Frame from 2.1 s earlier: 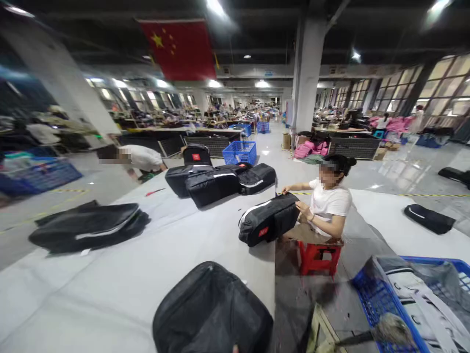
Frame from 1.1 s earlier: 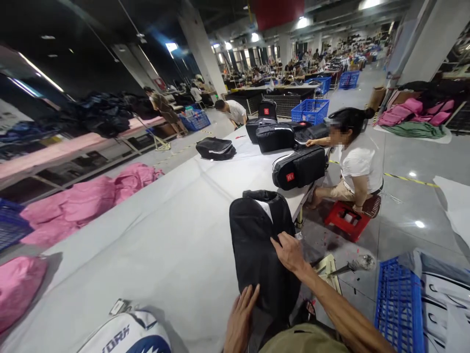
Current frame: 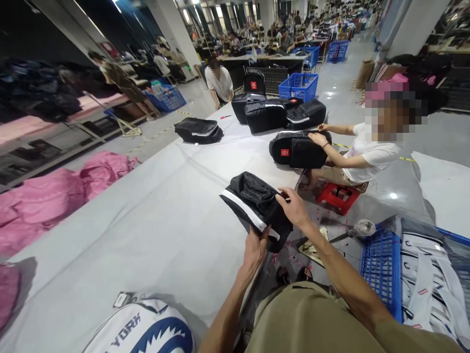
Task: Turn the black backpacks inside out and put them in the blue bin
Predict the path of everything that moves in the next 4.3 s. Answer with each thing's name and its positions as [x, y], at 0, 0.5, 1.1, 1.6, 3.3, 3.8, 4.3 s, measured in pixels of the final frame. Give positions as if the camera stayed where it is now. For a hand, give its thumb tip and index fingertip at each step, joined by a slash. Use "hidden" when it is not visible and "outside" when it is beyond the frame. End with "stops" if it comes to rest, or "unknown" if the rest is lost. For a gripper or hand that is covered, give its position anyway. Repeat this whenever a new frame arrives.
backpack with black lining and white NEW YORK exterior: [256, 208] [252, 211] [260, 246] [258, 247] hidden [318, 235] [329, 242]
left hand: [267, 226]/[259, 221] [260, 231]/[257, 230] [232, 243]/[230, 245] [226, 247]/[224, 249] unknown
right hand: [277, 195]/[278, 191] [273, 203]/[270, 205] [292, 237]/[291, 233] [306, 242]/[306, 227] unknown

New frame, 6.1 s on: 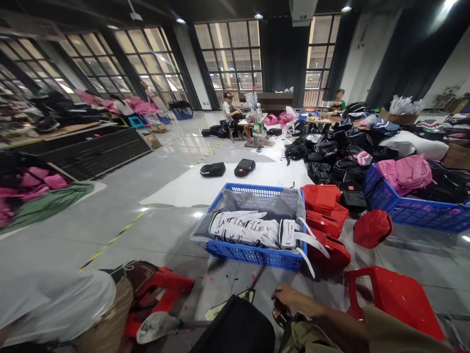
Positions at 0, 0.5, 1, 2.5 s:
right hand: [271, 304]/[274, 300] outside outside unknown

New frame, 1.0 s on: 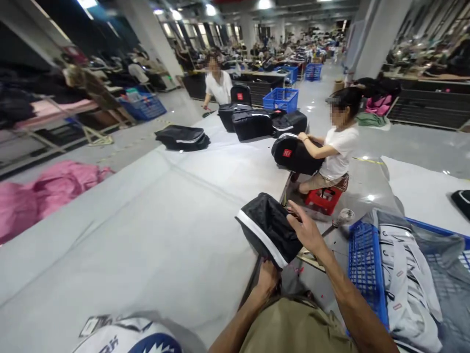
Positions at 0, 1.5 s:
backpack with black lining and white NEW YORK exterior: [269, 229] [252, 224]
left hand: [277, 268]/[281, 261] [224, 257]/[229, 264]
right hand: [286, 216]/[288, 202] [257, 193]/[260, 184]

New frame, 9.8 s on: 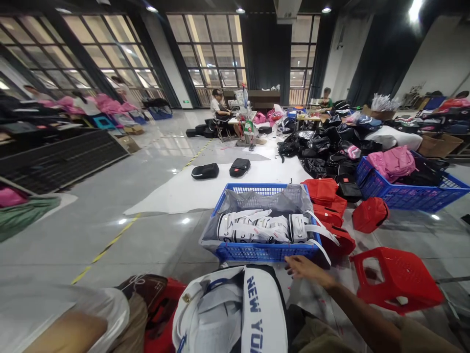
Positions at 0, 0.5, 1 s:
backpack with black lining and white NEW YORK exterior: hidden [239, 316] [236, 332]

